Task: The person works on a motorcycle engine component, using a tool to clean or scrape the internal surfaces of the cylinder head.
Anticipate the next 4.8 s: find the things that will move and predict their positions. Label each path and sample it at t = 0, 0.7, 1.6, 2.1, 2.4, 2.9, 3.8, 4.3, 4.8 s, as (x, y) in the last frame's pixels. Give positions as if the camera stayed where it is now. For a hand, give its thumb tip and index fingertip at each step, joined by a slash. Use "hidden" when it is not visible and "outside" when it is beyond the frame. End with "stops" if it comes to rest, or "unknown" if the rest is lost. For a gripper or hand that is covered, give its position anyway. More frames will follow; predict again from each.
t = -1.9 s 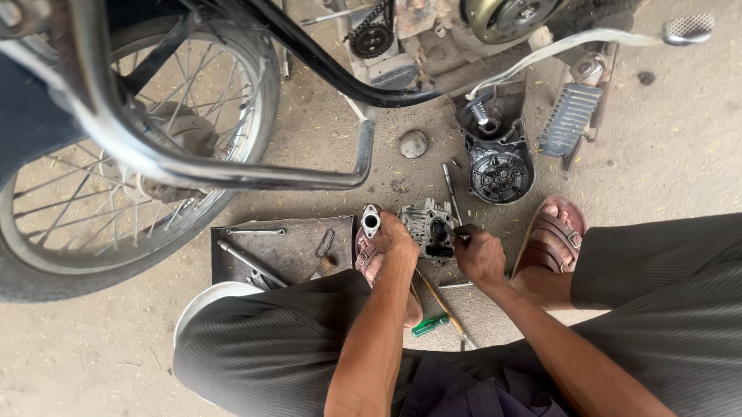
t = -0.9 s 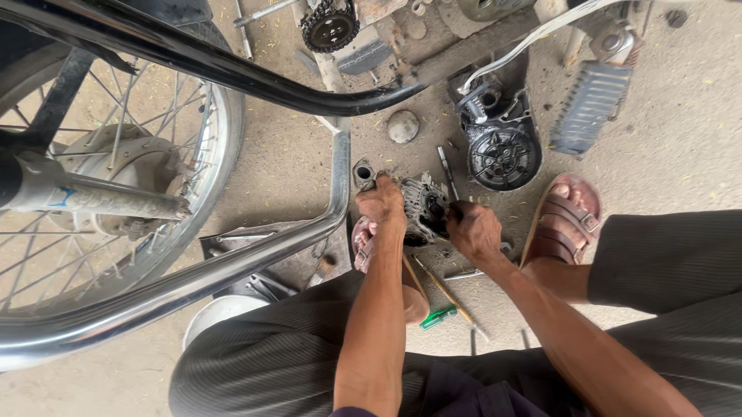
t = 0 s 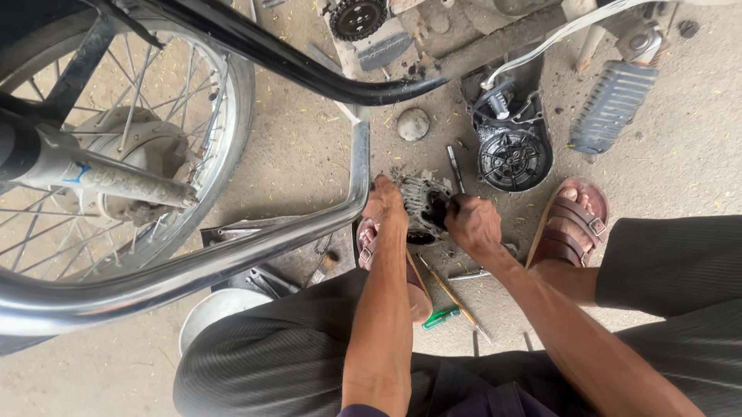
dark flat scraper blade: (449, 204) (447, 199) (447, 201) (456, 182) (447, 204) (448, 206) (450, 199) (448, 193) (457, 200)
left hand: (384, 179)/(387, 186) (381, 179)/(384, 185) (387, 171)/(389, 176) (384, 172)/(386, 178) (380, 172)/(383, 178) (380, 171)/(382, 177) (381, 168)/(383, 174) stops
right hand: (453, 205)/(452, 207) (441, 199)/(439, 198) (447, 204)/(448, 203) (439, 195)/(445, 197) (443, 206)/(450, 209) (446, 219)/(448, 222) (448, 199)/(457, 196) (449, 200)/(448, 188) (452, 200)/(451, 196)

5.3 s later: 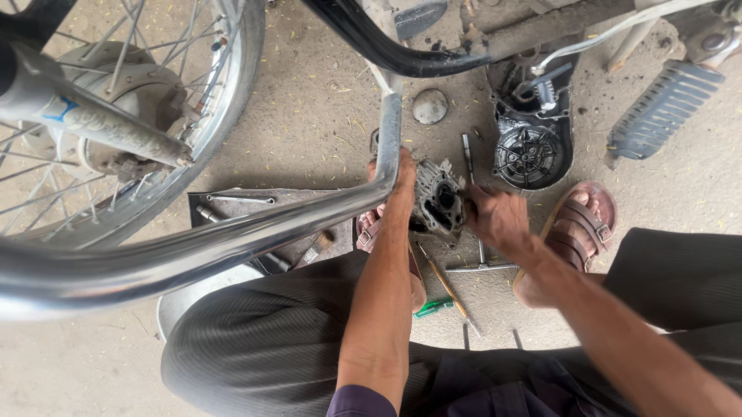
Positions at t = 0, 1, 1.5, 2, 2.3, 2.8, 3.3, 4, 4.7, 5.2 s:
finned aluminium cylinder head: (432, 198) (429, 196) (436, 196) (438, 197) (438, 195) (436, 196) (434, 195) (435, 192) (415, 189) (444, 170)
dark flat scraper blade: (468, 202) (467, 198) (472, 222) (459, 220) (463, 216) (466, 218) (480, 219) (491, 214) (481, 215) (470, 203)
left hand: (396, 146)/(396, 152) (396, 146)/(394, 150) (407, 156)/(402, 148) (407, 159)/(391, 154) (406, 157)/(389, 151) (401, 161)/(394, 160) (395, 159)/(375, 160) (435, 221)/(401, 204) (417, 172)/(400, 149) (455, 164)/(422, 167)
right hand: (471, 193)/(466, 195) (469, 206)/(464, 203) (467, 220)/(466, 217) (464, 219)/(457, 219) (460, 219)/(457, 217) (466, 217)/(461, 215) (478, 223)/(475, 216) (488, 218)/(487, 214) (473, 210)/(477, 204) (462, 204)/(464, 198)

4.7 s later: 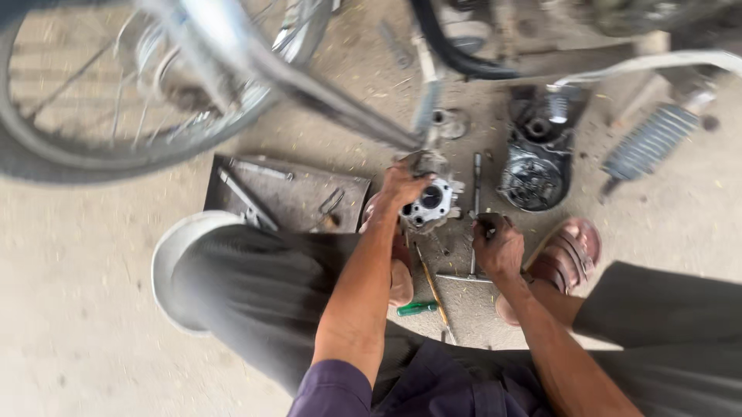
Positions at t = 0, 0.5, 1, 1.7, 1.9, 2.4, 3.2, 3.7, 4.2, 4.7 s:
finned aluminium cylinder head: (428, 195) (456, 187) (458, 183) (460, 183) (458, 184) (453, 192) (502, 227) (703, 326) outside (492, 237)
dark flat scraper blade: (485, 227) (478, 212) (476, 207) (473, 205) (472, 203) (486, 224) hidden hidden hidden hidden
left hand: (434, 179)/(424, 157) (467, 183)/(436, 181) (473, 180)/(440, 174) (473, 175)/(445, 169) (473, 172)/(445, 165) (471, 160)/(453, 167) (511, 210)/(482, 196) (581, 168)/(587, 171) unknown
right hand: (478, 220)/(482, 216) (470, 212)/(473, 207) (468, 206)/(469, 204) (474, 189)/(473, 193) (472, 196)/(472, 190) (477, 222)/(477, 218) (554, 202)/(511, 215) outside outside (535, 200)/(507, 210)

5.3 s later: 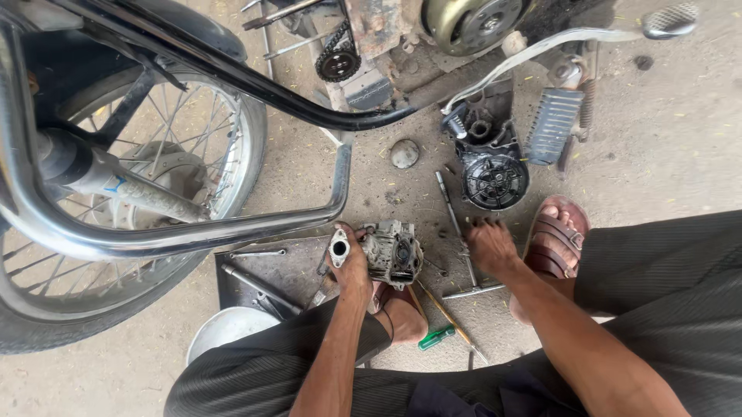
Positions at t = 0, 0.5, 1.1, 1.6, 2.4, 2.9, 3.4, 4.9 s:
finned aluminium cylinder head: (388, 253) (409, 235) stops
dark flat scraper blade: hidden (487, 234) (491, 245) (447, 252) (444, 257) (430, 263) (456, 294) (446, 279)
left hand: (343, 226)/(351, 230) (353, 223)/(379, 225) (349, 229)/(376, 228) (344, 233)/(372, 232) (350, 231)/(369, 232) (357, 232)/(362, 250) (353, 230)/(365, 238) (356, 233)/(373, 230)
right hand: (471, 235)/(464, 230) (484, 232)/(482, 240) (486, 248)/(487, 247) (448, 260)/(446, 244) (445, 257)/(437, 252) (438, 270)/(432, 270) stops

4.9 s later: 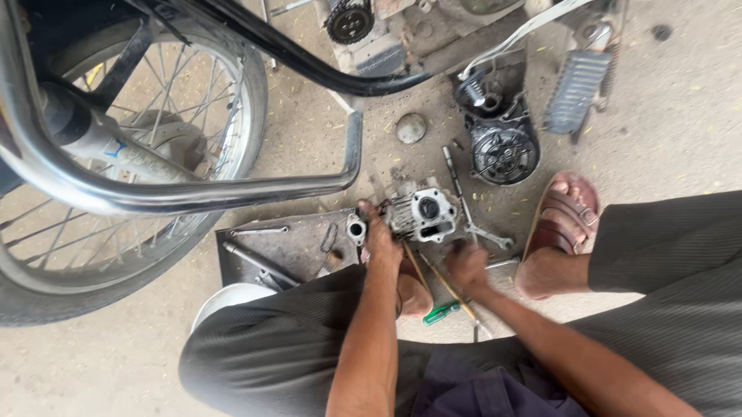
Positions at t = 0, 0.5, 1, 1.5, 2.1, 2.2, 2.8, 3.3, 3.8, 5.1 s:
dark flat scraper blade: (457, 255) (413, 287) (442, 233) (432, 211) (438, 217) (441, 212) (446, 209) (442, 207) (457, 212) (450, 204)
left hand: (365, 206)/(382, 204) (365, 203)/(383, 204) (370, 206)/(377, 208) (373, 206)/(388, 204) (373, 206)/(382, 208) (376, 206)/(382, 210) (376, 200)/(392, 200) (376, 195)/(387, 200) (379, 196)/(387, 198) (386, 199)/(387, 197)
right hand: (447, 242)/(445, 249) (422, 287)/(419, 287) (444, 238)/(434, 223) (424, 212)/(421, 207) (434, 214)/(431, 203) (438, 210)/(435, 197) (445, 208)/(446, 199) stops

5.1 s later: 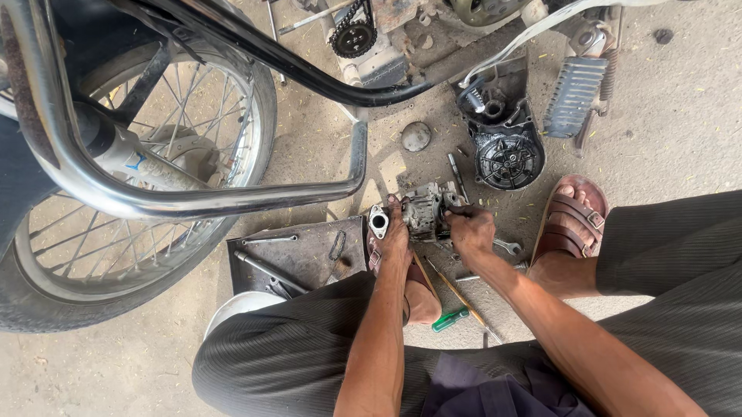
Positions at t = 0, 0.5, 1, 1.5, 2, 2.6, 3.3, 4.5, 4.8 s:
dark flat scraper blade: (454, 212) (466, 209) (459, 211) (465, 199) (466, 205) (464, 233) (464, 236) (467, 227) (467, 239)
left hand: (393, 209)/(394, 207) (394, 204)/(401, 211) (404, 204)/(401, 209) (393, 206)/(398, 210) (386, 207)/(404, 212) (376, 209)/(390, 210) (381, 220)/(387, 215) (380, 214)/(388, 211) (377, 214)/(390, 212)
right hand: (451, 214)/(453, 210) (459, 211)/(465, 202) (454, 213)/(458, 202) (473, 207)/(478, 195) (478, 205)/(475, 199) (469, 228)/(463, 216) (464, 230)/(462, 228) stops

